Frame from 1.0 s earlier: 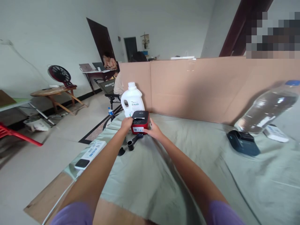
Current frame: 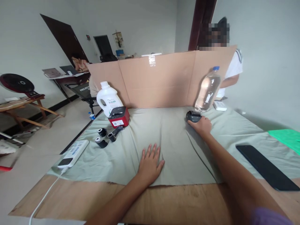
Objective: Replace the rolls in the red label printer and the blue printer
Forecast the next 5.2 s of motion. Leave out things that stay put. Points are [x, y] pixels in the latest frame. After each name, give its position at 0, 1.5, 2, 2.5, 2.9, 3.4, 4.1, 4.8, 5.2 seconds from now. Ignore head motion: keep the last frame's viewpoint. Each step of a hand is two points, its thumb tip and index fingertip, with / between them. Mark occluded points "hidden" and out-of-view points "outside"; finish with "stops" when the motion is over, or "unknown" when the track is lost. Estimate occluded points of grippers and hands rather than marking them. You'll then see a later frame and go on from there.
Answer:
small dark blue printer: [194, 117] [163, 134] [163, 134] [163, 134] [163, 134] [163, 135] [165, 139] stops
left hand: [162, 161]/[160, 148] [124, 203]/[130, 182] [122, 204]/[130, 184] [123, 203]/[129, 185] [125, 182]/[126, 169] [158, 145]/[159, 132] [156, 143]/[158, 136] [158, 137]/[157, 140] [160, 137]/[158, 140]
right hand: [188, 121]/[200, 118] [219, 214]/[214, 190] unknown

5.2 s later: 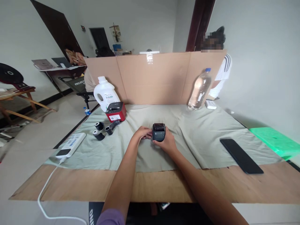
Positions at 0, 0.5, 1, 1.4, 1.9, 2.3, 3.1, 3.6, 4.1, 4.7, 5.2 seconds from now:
thin black label roll: [109, 131] [109, 131] [109, 131] [109, 131] [109, 131] [109, 131] [109, 131] hidden hidden [111, 119] [157, 127]
black label roll with long tail: hidden hidden hidden hidden hidden [159, 127] [132, 122] [114, 132] [114, 135] stops
left hand: [154, 131]/[153, 134] [152, 129]/[154, 127] [152, 129]/[155, 128] [154, 126]/[155, 122] [155, 126]/[156, 124] [158, 126]/[159, 126] [136, 122]/[133, 119] [118, 133]/[114, 129] [110, 130]/[108, 131] [113, 120]/[111, 115] [161, 124]/[160, 123]
right hand: [154, 141]/[163, 127] [155, 139]/[165, 126] [162, 135]/[167, 125] [166, 133]/[164, 129] [167, 132]/[165, 129] [173, 130]/[170, 129] stops

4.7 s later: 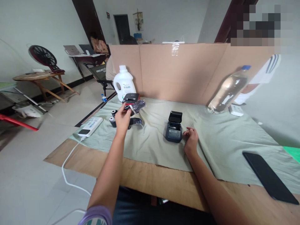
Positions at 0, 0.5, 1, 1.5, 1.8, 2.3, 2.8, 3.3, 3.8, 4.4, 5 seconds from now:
small dark blue printer: [174, 131] [174, 131] [174, 131] [174, 132] [174, 132] [174, 132] [173, 133] [174, 133] [173, 133] [175, 130] [210, 115]
thin black label roll: [128, 109] [172, 125] [173, 125] [175, 127] [174, 127] hidden hidden hidden hidden hidden hidden
left hand: [130, 110]/[128, 105] [177, 123]/[175, 121] [174, 124]/[176, 124] [173, 129]/[174, 129] [174, 129]/[174, 129] [173, 129]/[174, 128] [169, 126]/[171, 120] [168, 125]/[171, 121] [168, 126]/[172, 122] stops
right hand: [190, 129]/[187, 129] [191, 129]/[187, 129] [190, 129]/[187, 129] [187, 124]/[186, 121] [182, 116]/[181, 113] [179, 126]/[177, 125] [180, 129]/[178, 119] [181, 128]/[181, 124] [179, 127]/[179, 123] [171, 135]/[180, 126] [205, 117]/[215, 115]

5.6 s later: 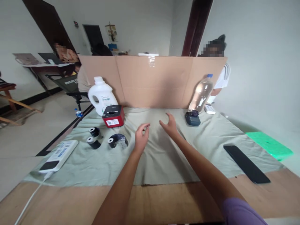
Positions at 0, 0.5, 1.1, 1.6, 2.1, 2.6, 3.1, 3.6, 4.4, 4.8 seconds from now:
red and black label printer: [113, 116] [113, 115] [140, 112] [160, 132] stops
black label roll with white core: hidden hidden hidden hidden hidden [160, 128] [159, 126] [157, 120] [116, 129] [116, 129]
right hand: [160, 121]/[165, 113] [113, 122]/[122, 111] [137, 122]/[149, 106] [158, 144]/[170, 125] [159, 144]/[173, 125] [159, 144]/[173, 125] [160, 143]/[171, 126] stops

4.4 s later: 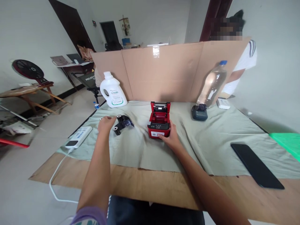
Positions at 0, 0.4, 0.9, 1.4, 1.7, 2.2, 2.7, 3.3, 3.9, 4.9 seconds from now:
black label roll with long tail: [117, 130] [117, 128] [134, 107] [151, 112] [153, 114] [156, 119] [156, 119] [160, 121] hidden hidden
left hand: [119, 118]/[113, 120] [123, 124]/[118, 125] [138, 103]/[135, 105] [153, 106]/[155, 107] [157, 114]/[155, 110] [157, 119]/[157, 117] [158, 118]/[157, 116] [156, 118]/[161, 116] [156, 121]/[163, 122] [152, 119]/[152, 114]
right hand: [158, 134]/[169, 118] [158, 134]/[169, 118] [159, 134]/[168, 118] [158, 134]/[168, 119] [158, 135]/[169, 119] [159, 135]/[168, 119] [158, 135]/[168, 119] [159, 135]/[168, 119] [168, 102]/[167, 103] [169, 120]/[168, 113]

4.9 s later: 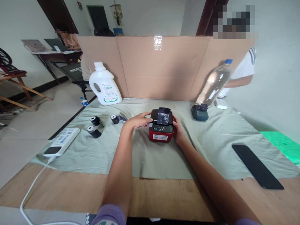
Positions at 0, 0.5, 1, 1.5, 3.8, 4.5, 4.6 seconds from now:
red and black label printer: [161, 126] [161, 126] [161, 126] [161, 126] [114, 101] [113, 104] [113, 104]
left hand: [154, 120]/[153, 114] [154, 121]/[152, 114] [153, 121]/[153, 113] [152, 123]/[153, 116] [115, 100]/[114, 98] [138, 112]/[140, 109] [159, 128]/[161, 126]

